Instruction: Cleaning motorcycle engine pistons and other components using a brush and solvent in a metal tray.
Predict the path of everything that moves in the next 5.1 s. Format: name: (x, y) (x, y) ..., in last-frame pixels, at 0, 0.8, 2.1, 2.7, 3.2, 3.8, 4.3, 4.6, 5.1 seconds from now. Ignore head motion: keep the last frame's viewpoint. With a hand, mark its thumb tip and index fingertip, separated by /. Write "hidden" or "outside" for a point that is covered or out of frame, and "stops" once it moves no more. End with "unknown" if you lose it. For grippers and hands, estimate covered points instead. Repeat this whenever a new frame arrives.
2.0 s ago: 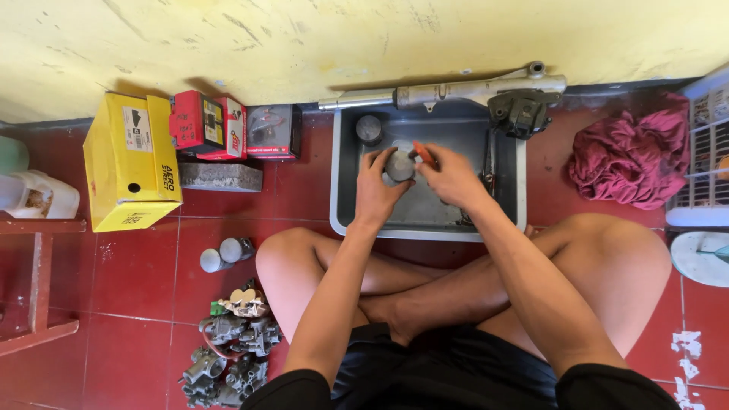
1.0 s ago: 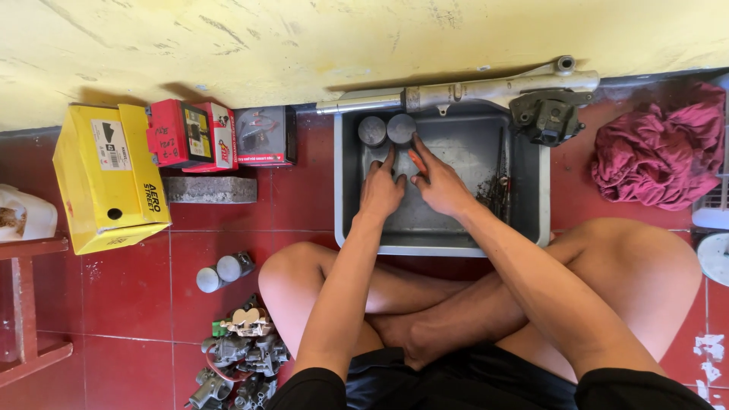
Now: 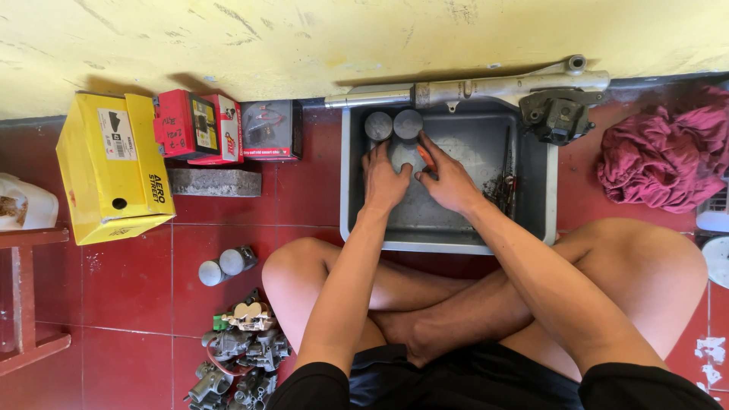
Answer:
orange-handled paintbrush: (426, 156) (425, 157) (191, 270) (215, 255) (338, 204) (491, 269) (470, 393) outside (542, 323)
grey metal piston: (237, 261) (237, 261) (237, 261) (236, 257) (203, 248) (335, 301) (382, 333) (411, 378) (403, 252)
left hand: (407, 167)/(389, 143) (397, 158)/(372, 130) (201, 310)/(183, 306) (254, 272)/(225, 247) (222, 254)/(181, 235) (296, 303)/(350, 299) (348, 332)/(405, 316) (374, 382)/(429, 356) (363, 238)/(416, 239)
right hand: (417, 175)/(419, 130) (415, 179)/(418, 136) (192, 287)/(187, 271) (226, 261)/(222, 250) (318, 174)/(301, 175) (563, 271)/(496, 233) (467, 393)/(473, 382) outside (570, 329)/(578, 316)

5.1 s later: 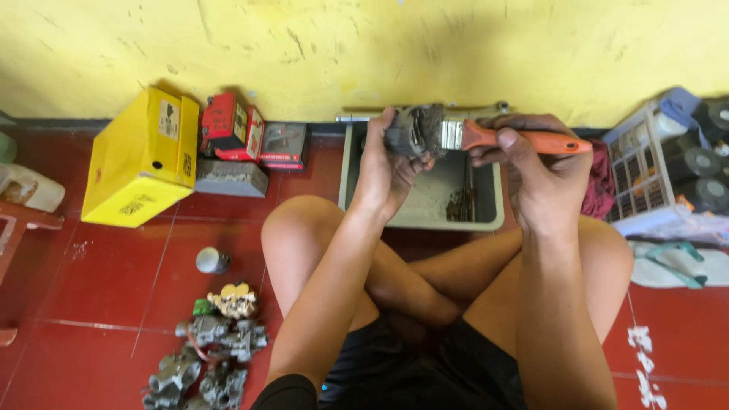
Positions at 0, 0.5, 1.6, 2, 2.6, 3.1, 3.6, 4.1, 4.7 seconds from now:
orange-handled paintbrush: (490, 138) (429, 136) (418, 151) (457, 134) (429, 147) (456, 138) (431, 148) stops
grey metal piston: (410, 131) (396, 136) (388, 145) (386, 132) (390, 144) (391, 141) (394, 155) (395, 157) (393, 145)
left hand: (389, 109)/(417, 127) (388, 120)/(400, 133) (372, 131)/(383, 131) (366, 122)/(383, 129) (370, 134)/(383, 131) (376, 130)/(390, 131) (366, 135)/(392, 141) (372, 139)/(390, 148) (376, 132)/(389, 144)
right hand: (503, 132)/(507, 129) (414, 135)/(416, 130) (405, 146)/(405, 142) (467, 122)/(468, 129) (424, 140)/(428, 141) (450, 133)/(451, 134) (408, 159)/(412, 144) (411, 159)/(418, 160) (405, 160)/(407, 158)

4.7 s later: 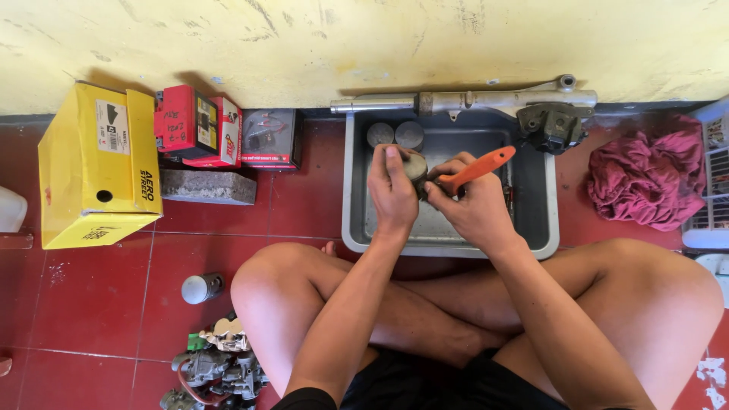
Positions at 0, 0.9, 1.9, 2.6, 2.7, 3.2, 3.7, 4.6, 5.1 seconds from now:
orange-handled paintbrush: (467, 173) (459, 184) (468, 208) (490, 192) (473, 202) (466, 199) (460, 202) (475, 194) (479, 186)
grey metal piston: (413, 172) (420, 183) (429, 192) (423, 178) (423, 176) (415, 168) stops
left hand: (387, 149)/(406, 161) (391, 146)/(415, 159) (417, 150)/(434, 166) (401, 144)/(413, 150) (403, 145)/(409, 147) (406, 149)/(401, 144) (411, 146)/(403, 141) (387, 140)/(406, 150) (391, 143)/(405, 145)
right hand: (429, 183)/(432, 180) (429, 182)/(436, 169) (440, 184)/(441, 170) (450, 167)/(453, 147) (435, 177)/(443, 162) (432, 183)/(435, 179) (436, 179)/(432, 176) (428, 180)/(432, 174) (435, 172)/(439, 160)

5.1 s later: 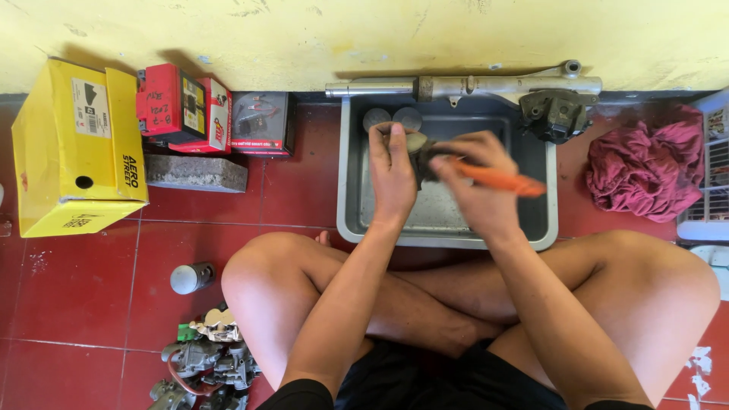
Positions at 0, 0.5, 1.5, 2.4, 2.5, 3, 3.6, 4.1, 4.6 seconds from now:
orange-handled paintbrush: (481, 174) (447, 184) (424, 189) (427, 206) (443, 194) (427, 191) (443, 134) (438, 140) (459, 132)
left hand: (389, 128)/(404, 131) (394, 134)/(397, 138) (398, 124)/(410, 137) (401, 130)/(412, 140) (395, 128)/(408, 138) (405, 140)/(418, 147) (392, 145)/(401, 150) (396, 145)/(404, 150) (420, 149)/(417, 148)
right hand: (435, 159)/(439, 146) (420, 183)/(419, 170) (440, 156)/(435, 156) (430, 172)/(427, 180) (444, 164)/(442, 168) (442, 173)/(442, 170) (436, 174)/(451, 160) (439, 174)/(447, 160) (447, 163)/(452, 160)

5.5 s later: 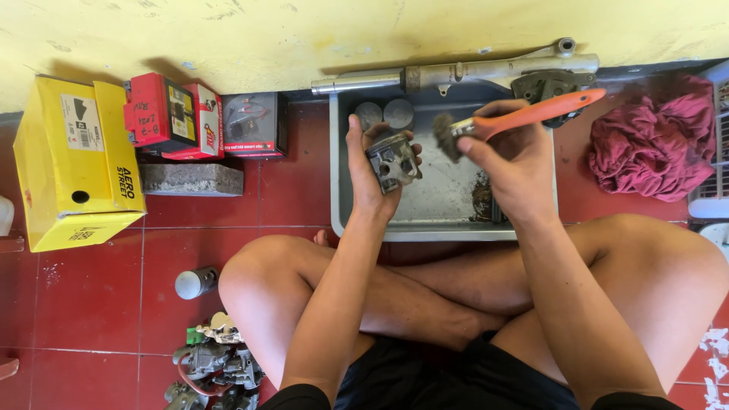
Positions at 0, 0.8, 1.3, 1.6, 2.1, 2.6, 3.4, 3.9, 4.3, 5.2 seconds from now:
orange-handled paintbrush: (510, 120) (468, 146) (454, 167) (460, 160) (493, 130) (441, 180) (477, 140) (462, 147) (454, 158) (468, 134)
grey metal piston: (392, 159) (400, 161) (392, 158) (396, 157) (379, 153) (390, 160) (406, 167) (411, 169) (397, 170) (427, 181)
left hand: (351, 123)/(388, 124) (362, 130)/(382, 134) (358, 133)/(378, 137) (363, 134)/(379, 139) (346, 128)/(377, 127) (354, 130)/(380, 132) (369, 132)/(396, 132) (381, 132)/(405, 139) (356, 132)/(385, 136) (424, 158)/(435, 135)
right hand: (458, 143)/(479, 113) (423, 157)/(427, 145) (404, 179)/(409, 163) (412, 167)/(416, 152) (440, 139)/(452, 121) (402, 175)/(401, 160) (433, 146)/(434, 134) (420, 159)/(424, 146) (406, 171)/(409, 153) (424, 159)/(441, 163)

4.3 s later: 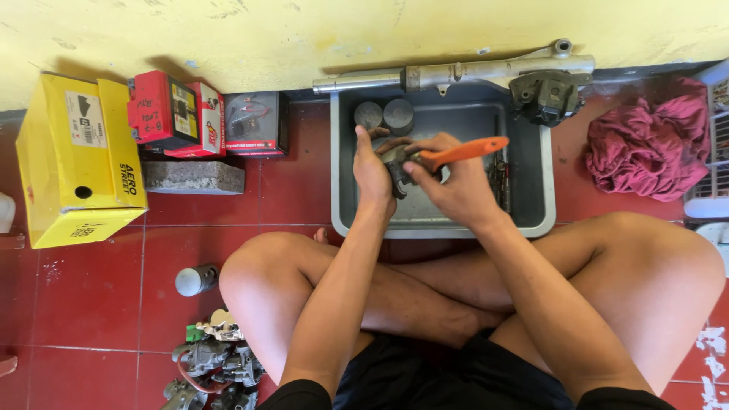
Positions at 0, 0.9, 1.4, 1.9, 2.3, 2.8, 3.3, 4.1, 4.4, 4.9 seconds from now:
orange-handled paintbrush: (453, 154) (467, 129) (465, 134) (464, 167) (481, 139) (495, 122) (495, 122) (520, 113) (479, 125) (509, 102)
grey metal piston: (398, 166) (427, 175) (426, 176) (402, 166) (394, 158) (419, 143) (413, 141) (407, 143) (427, 155) (399, 145)
left hand: (356, 129)/(386, 133) (424, 152)/(435, 130) (401, 151)/(417, 123) (350, 132)/(376, 117) (339, 127)/(376, 117) (431, 132)/(426, 112) (427, 134)/(417, 114) (434, 151)/(398, 102) (453, 171)/(424, 111) (427, 148)/(397, 102)
right hand: (406, 166)/(409, 148) (424, 154)/(440, 158) (426, 160)/(436, 157) (423, 181)/(425, 170) (434, 160)/(438, 153) (444, 141)/(448, 145) (437, 142)/(440, 143) (460, 123)/(469, 114) (433, 149)/(440, 138) (462, 129)/(475, 130)

